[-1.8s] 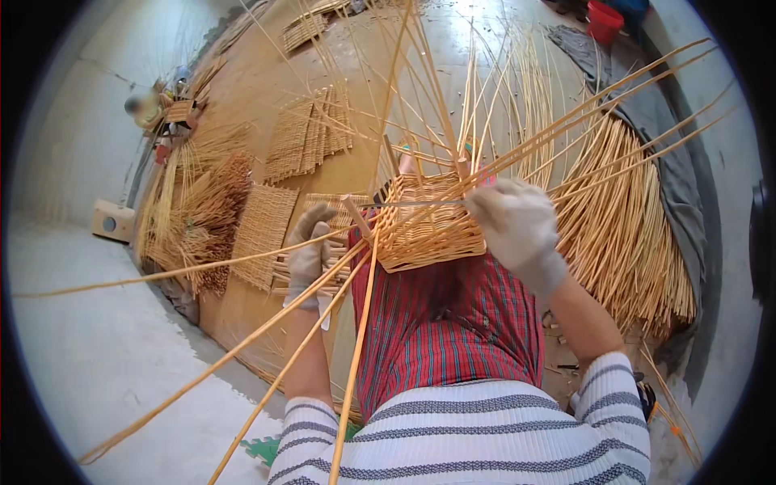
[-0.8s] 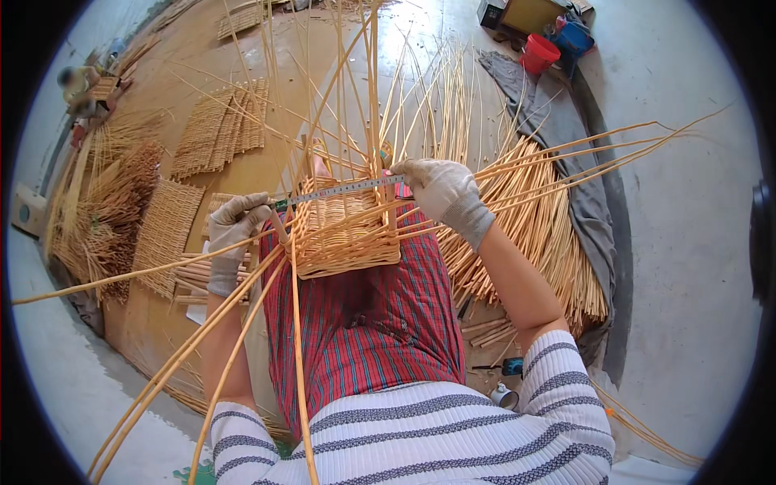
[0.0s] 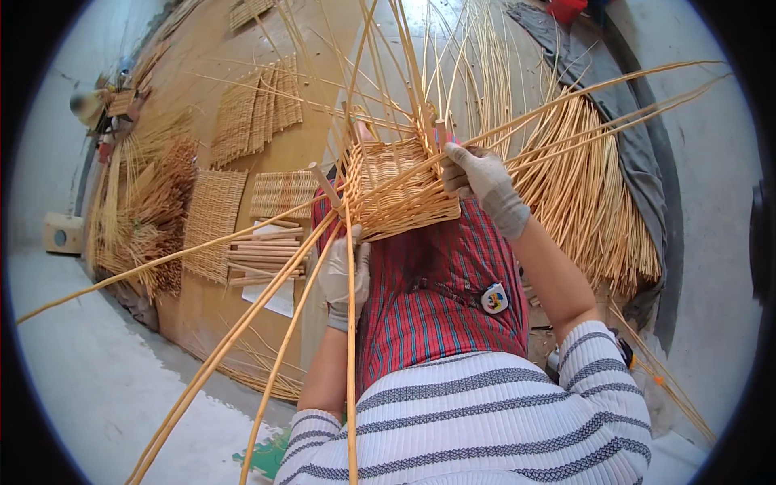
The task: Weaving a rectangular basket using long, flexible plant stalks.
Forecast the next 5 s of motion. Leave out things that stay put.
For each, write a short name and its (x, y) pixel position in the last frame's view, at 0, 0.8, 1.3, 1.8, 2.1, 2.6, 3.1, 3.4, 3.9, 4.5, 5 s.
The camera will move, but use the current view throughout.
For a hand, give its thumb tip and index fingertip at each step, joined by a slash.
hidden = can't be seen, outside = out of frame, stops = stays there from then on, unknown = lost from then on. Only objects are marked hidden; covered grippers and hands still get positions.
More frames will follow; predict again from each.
rectangular wicker basket in progress: (398, 188) (391, 182) (395, 181) (395, 189) (404, 191) (404, 191) (401, 193) (403, 192) (410, 203) (415, 195) (394, 183)
left hand: (369, 246)/(355, 224) (398, 207)/(398, 207) (401, 208)/(396, 208) (377, 218)/(366, 211) (385, 197)/(386, 211) (395, 202)/(394, 217) (404, 197)/(398, 209) (409, 204)/(398, 215) (353, 275)/(347, 261) (286, 230)/(304, 212) (384, 215)/(346, 201)
right hand: (454, 142)/(447, 165) (386, 121)/(392, 106) (306, 90)/(293, 70) (421, 228)/(415, 230) (503, 189)/(504, 174) (367, 103)/(346, 76) (520, 188)/(504, 185) (537, 180)/(507, 181) (345, 388)/(339, 375) (457, 169)/(439, 181) (464, 186)/(464, 181)

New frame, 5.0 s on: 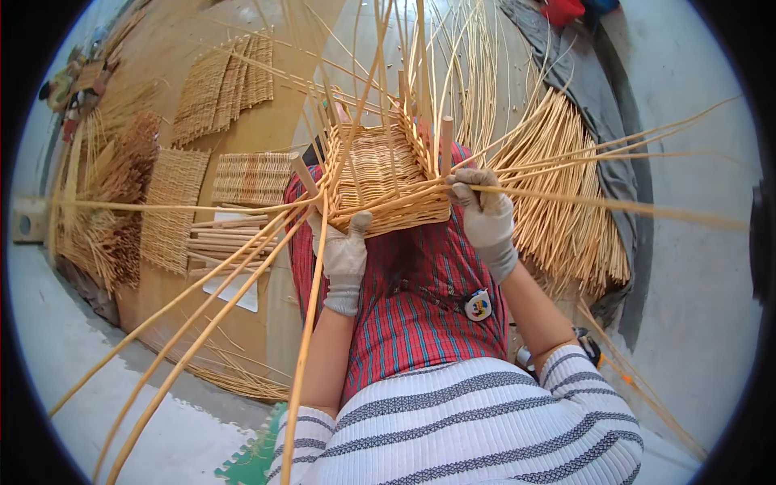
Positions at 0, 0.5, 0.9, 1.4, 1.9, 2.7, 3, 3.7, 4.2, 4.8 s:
rectangular wicker basket in progress: (383, 178) (383, 194) (382, 185) (385, 179) (373, 188) (384, 191) (395, 185) (390, 191) (383, 180) (385, 184)
left hand: (368, 212)/(323, 193) (354, 194)/(312, 192) (349, 231)/(336, 221) (399, 186)/(398, 196) (431, 208)/(411, 147) (394, 194)/(376, 167) (344, 185)/(344, 174) (363, 240)/(342, 214) (336, 247)/(301, 215) (346, 250)/(318, 218)
right hand: (459, 186)/(460, 181) (319, 97)/(306, 46) (494, 191)/(505, 173) (424, 86)/(442, 75) (498, 156)/(508, 157) (464, 127)/(437, 118) (412, 195)/(431, 166) (427, 154)/(440, 136) (327, 98)/(324, 107) (373, 139)/(366, 125)

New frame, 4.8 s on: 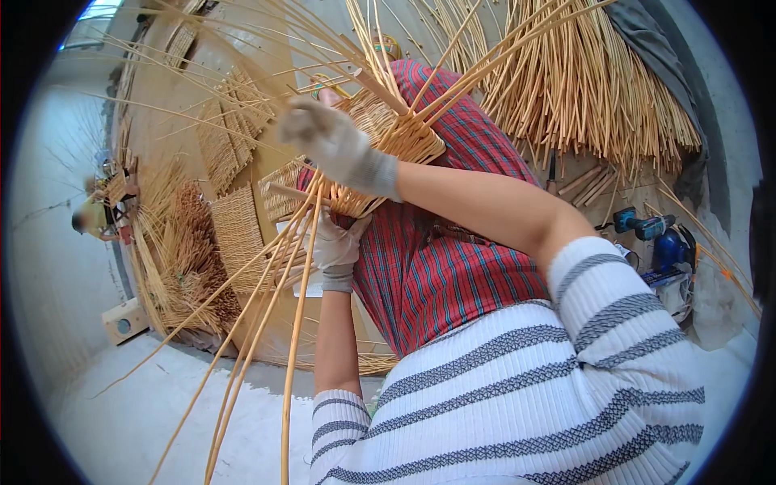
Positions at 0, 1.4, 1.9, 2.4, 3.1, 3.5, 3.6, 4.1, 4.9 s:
rectangular wicker basket in progress: (376, 143) (367, 148) (362, 151) (366, 157) (358, 150) (361, 147) (360, 147) (365, 152) (353, 148)
left hand: (372, 218)/(328, 203) (367, 149)/(360, 163) (347, 196)/(340, 196) (331, 240)/(312, 231) (309, 195)/(304, 180) (362, 185)/(326, 177) (362, 186)/(326, 177) (357, 176)/(328, 175) (356, 180)/(329, 182)
right hand: (293, 131)/(284, 124) (430, 60)/(421, 86) (470, 88)/(456, 105) (357, 354)/(352, 338) (409, 107)/(400, 108) (424, 123)/(410, 115) (424, 122)/(411, 114) (314, 127)/(303, 119) (442, 97)/(442, 80)

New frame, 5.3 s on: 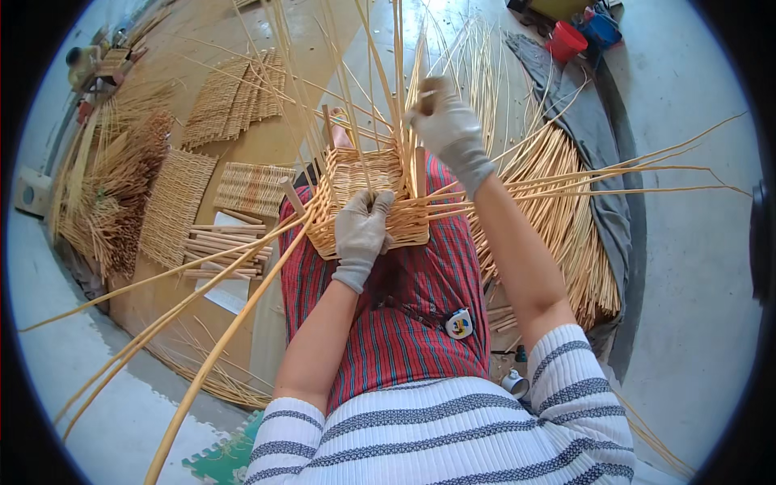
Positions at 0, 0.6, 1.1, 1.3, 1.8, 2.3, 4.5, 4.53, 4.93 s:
left hand: (390, 195)/(387, 207) (385, 235)/(378, 204) (329, 246)/(318, 220) (323, 241)/(314, 220) (339, 228)/(319, 221) (346, 221)/(342, 206) (400, 231)/(387, 210) (400, 231)/(388, 210) (287, 221)/(279, 212)
right hand: (416, 112)/(429, 100) (488, 163)/(483, 150) (263, 354)/(237, 349) (371, 177)/(372, 147) (441, 189)/(451, 181) (443, 186)/(453, 174) (456, 189)/(452, 184) (454, 188)/(450, 182) (327, 330)/(312, 324)

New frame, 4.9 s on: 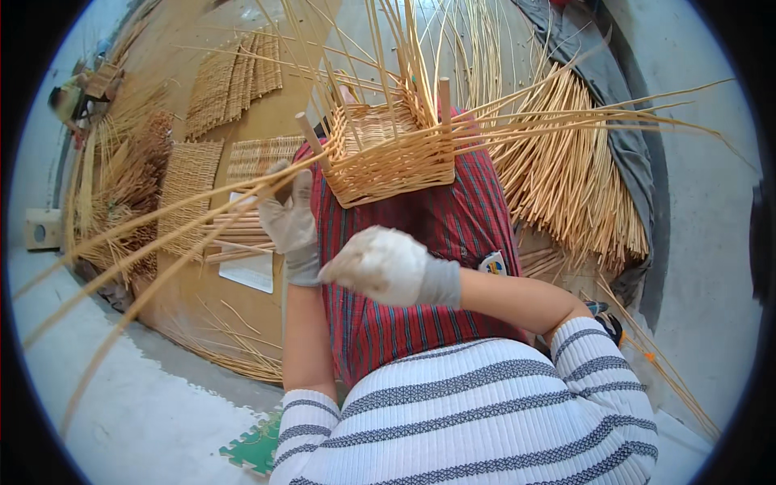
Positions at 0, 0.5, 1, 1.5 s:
left hand: (298, 178)/(288, 171) (290, 157)/(314, 147) (311, 169)/(321, 141) (356, 171)/(342, 161)
right hand: (351, 283)/(335, 279) (345, 348)/(350, 324) (448, 146)/(448, 142) (391, 94)/(390, 76)

